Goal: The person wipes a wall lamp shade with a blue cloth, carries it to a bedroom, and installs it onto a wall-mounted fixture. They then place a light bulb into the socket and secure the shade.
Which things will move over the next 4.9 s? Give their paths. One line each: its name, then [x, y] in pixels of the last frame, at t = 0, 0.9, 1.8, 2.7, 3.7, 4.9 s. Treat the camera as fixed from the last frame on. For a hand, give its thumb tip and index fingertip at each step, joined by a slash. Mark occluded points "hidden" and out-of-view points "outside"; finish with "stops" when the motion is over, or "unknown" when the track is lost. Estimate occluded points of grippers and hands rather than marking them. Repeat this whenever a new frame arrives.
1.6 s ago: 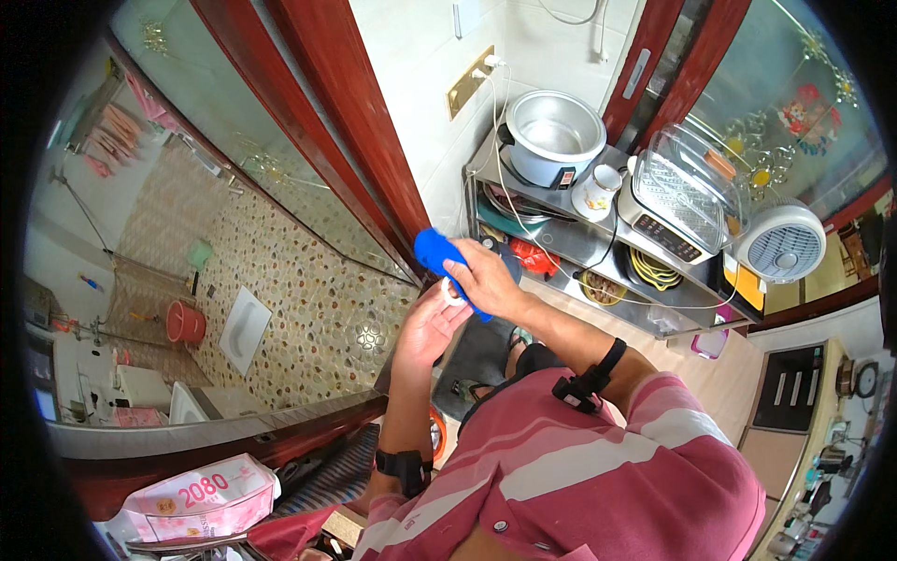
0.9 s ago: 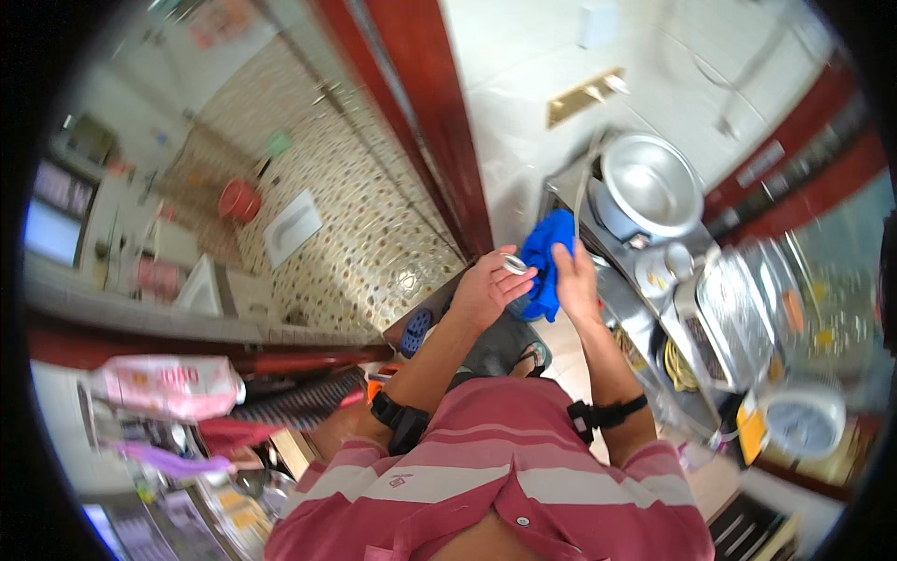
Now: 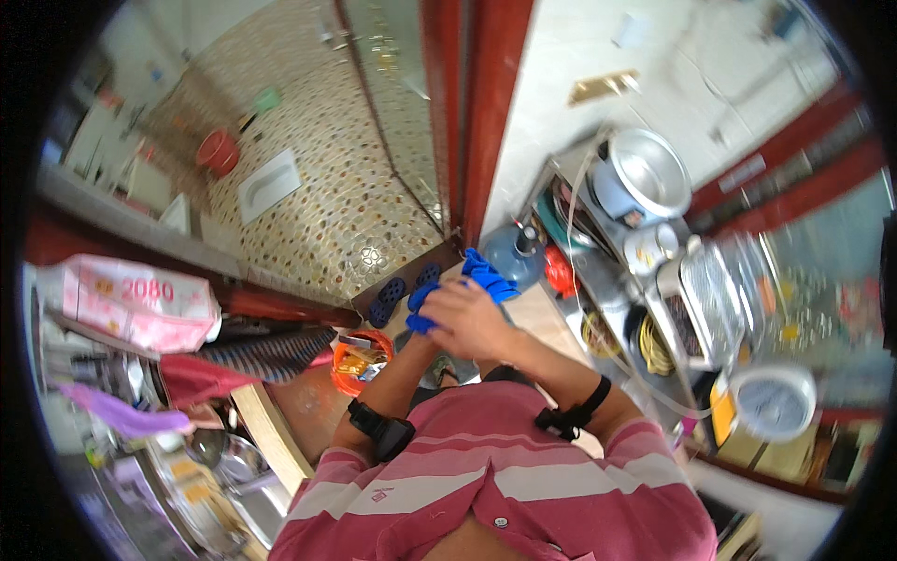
blue cloth: [469, 280] [582, 245] [581, 186] [588, 187] [633, 288] [659, 366]
small white retaining ring: hidden [564, 211] hidden [597, 184] hidden hidden
left hand: [477, 291]/[480, 275] [560, 180]/[574, 203] [585, 133]/[577, 114] [596, 166]/[608, 182] [657, 262]/[659, 271] [646, 261]/[653, 244]
right hand: [438, 328]/[431, 308] [598, 234]/[601, 213] [594, 164]/[609, 148] [593, 189]/[601, 179] [644, 283]/[647, 275] [667, 367]/[671, 356]

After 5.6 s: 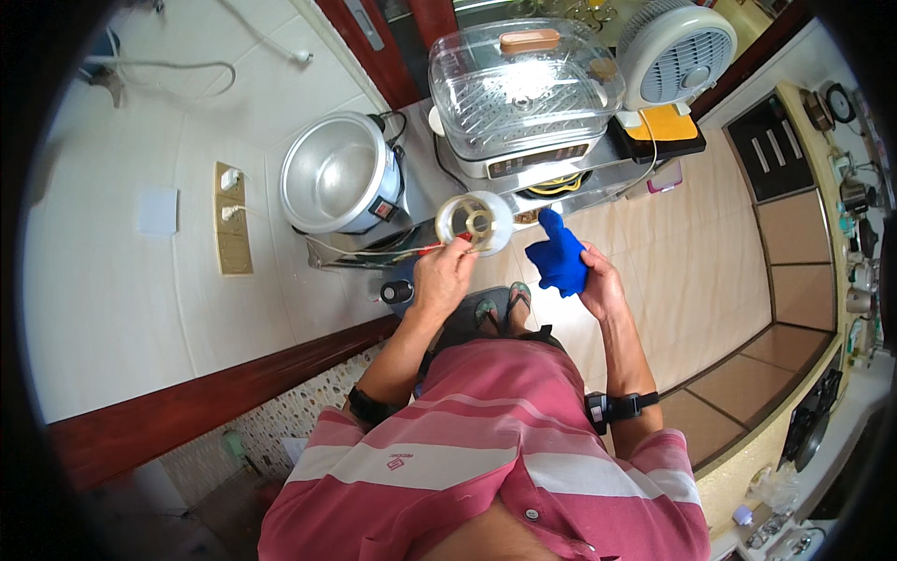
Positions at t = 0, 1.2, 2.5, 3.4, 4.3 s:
blue cloth: [558, 258] [721, 328] [812, 169] [746, 33] outside
white lamp shade with gold rim: [474, 223] [767, 299] [798, 130] [714, 12] outside
small white retaining ring: hidden hidden [790, 136] [721, 32] outside
left hand: [473, 252]/[467, 247] [752, 298]/[749, 296] [789, 120]/[790, 128] [708, 18]/[716, 24] outside
right hand: [583, 249]/[570, 244] [748, 316]/[743, 300] [822, 174]/[816, 167] [752, 29]/[742, 26] outside

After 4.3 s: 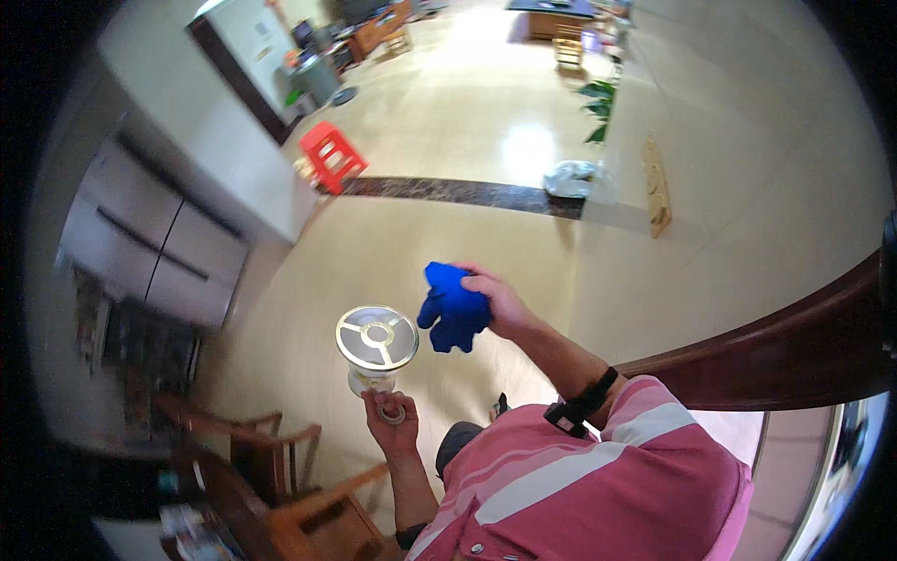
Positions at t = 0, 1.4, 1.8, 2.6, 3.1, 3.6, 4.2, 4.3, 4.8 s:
blue cloth: [453, 307] [550, 127] [513, 61] [506, 21] [503, 13] [496, 7] outside outside outside
white lamp shade with gold rim: [376, 348] [501, 92] [487, 63] [504, 23] [507, 20] [504, 21] [484, 1] [479, 1] outside
small white retaining ring: [391, 411] [475, 109] [467, 76] [493, 32] [496, 27] hidden hidden hidden hidden
left hand: [360, 393]/[370, 397] [477, 97]/[481, 99] [465, 70]/[468, 69] [488, 27]/[494, 26] [495, 22]/[504, 24] [494, 22]/[499, 25] [477, 3]/[482, 4] [474, 2]/[479, 3] outside
right hand: [466, 281]/[449, 269] [569, 118]/[570, 119] [519, 56]/[513, 56] [509, 20]/[505, 20] [503, 10]/[499, 12] [492, 6]/[488, 7] outside outside outside

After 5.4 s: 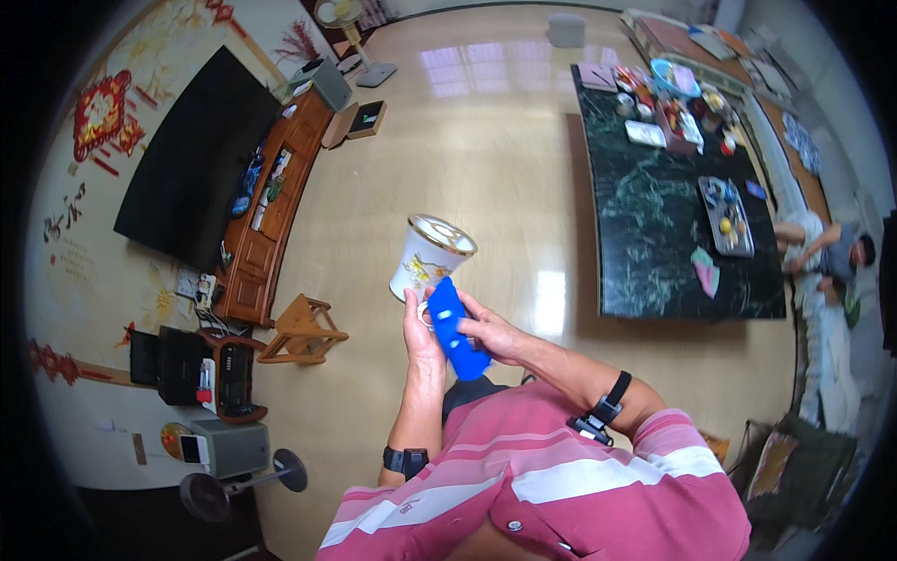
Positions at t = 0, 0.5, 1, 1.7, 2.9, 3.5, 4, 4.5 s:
blue cloth: [455, 330] [432, 191] [465, 73] [455, 8] outside outside outside outside
white lamp shade with gold rim: [432, 257] [415, 147] [420, 76] [425, 27] outside outside outside outside
small white retaining ring: [426, 314] [412, 186] [403, 102] hidden outside outside outside outside
left hand: [403, 292]/[429, 288] [397, 169]/[417, 169] [391, 93]/[395, 92] [410, 31]/[413, 30] outside outside outside outside
right hand: [453, 318]/[443, 297] [431, 179]/[424, 180] [480, 66]/[468, 67] outside/[456, 5] outside outside outside outside

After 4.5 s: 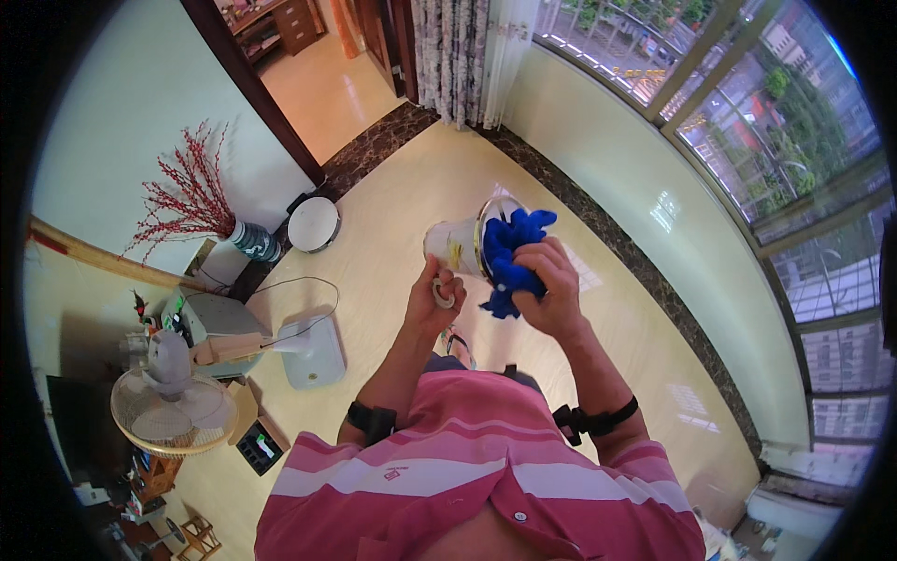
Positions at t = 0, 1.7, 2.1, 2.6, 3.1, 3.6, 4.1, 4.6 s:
blue cloth: [512, 258] [380, 43] [353, 45] [330, 54] [327, 60] [313, 53] [290, 48] [295, 58]
white lamp shade with gold rim: [468, 244] [346, 19] [307, 28] [293, 48] [289, 57] [282, 62] [282, 60] [296, 52]
small white retaining ring: [443, 293] [337, 34] hidden hidden hidden [302, 71] [301, 69] [308, 64]
left hand: [424, 252]/[437, 269] [330, 27]/[339, 27] [302, 37]/[308, 38] [294, 53]/[300, 56] [290, 64]/[296, 65] [286, 69]/[290, 70] [284, 69]/[289, 68] [290, 63]/[297, 62]
right hand: [524, 283]/[521, 261] [380, 32]/[375, 38] [336, 41]/[335, 51] [306, 54]/[314, 64] [303, 58]/[312, 71] [297, 43]/[297, 58] [294, 44]/[277, 49] [281, 58]/[285, 68]

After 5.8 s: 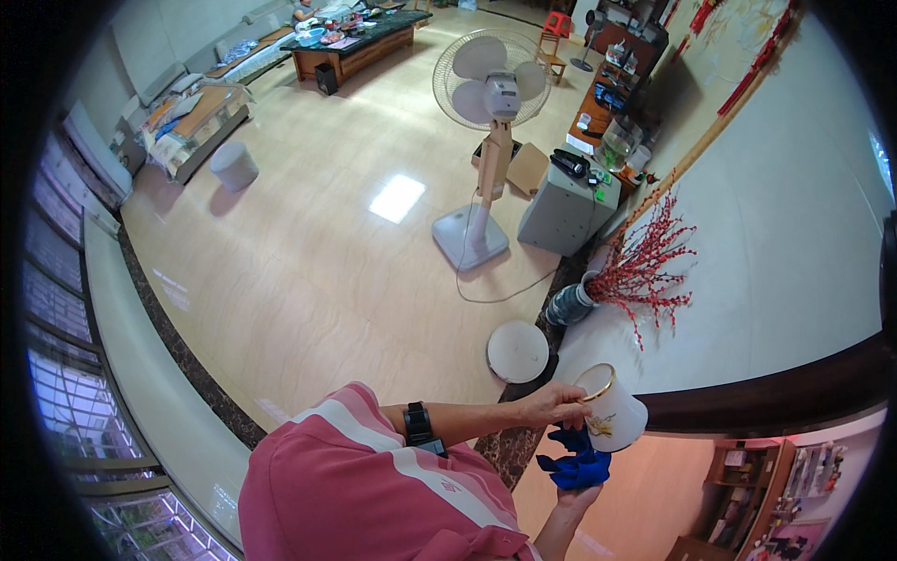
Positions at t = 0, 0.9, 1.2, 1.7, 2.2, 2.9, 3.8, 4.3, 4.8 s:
blue cloth: [577, 461] [627, 516] outside outside outside [781, 479] [801, 336] [788, 262] [757, 207]
white lamp shade with gold rim: [610, 410] [611, 494] outside [708, 553] [746, 523] [791, 455] [784, 308] [770, 242] [742, 203]
small white retaining ring: hidden hidden [624, 543] [688, 547] [728, 519] [779, 458] [779, 327] [769, 260] hidden
left hand: [588, 410]/[583, 418] [610, 473]/[602, 481] [650, 532]/[640, 539] [709, 527]/[705, 539] [744, 498]/[744, 507] [785, 441]/[785, 449] [774, 306]/[781, 313] [762, 243]/[769, 246] [740, 202]/[737, 204]
right hand: [600, 454]/[586, 431] [621, 537]/[636, 523] outside/[652, 560] outside outside/[720, 552] [788, 478]/[784, 469] [812, 337]/[802, 326] [796, 260]/[788, 253] [757, 201]/[751, 200]

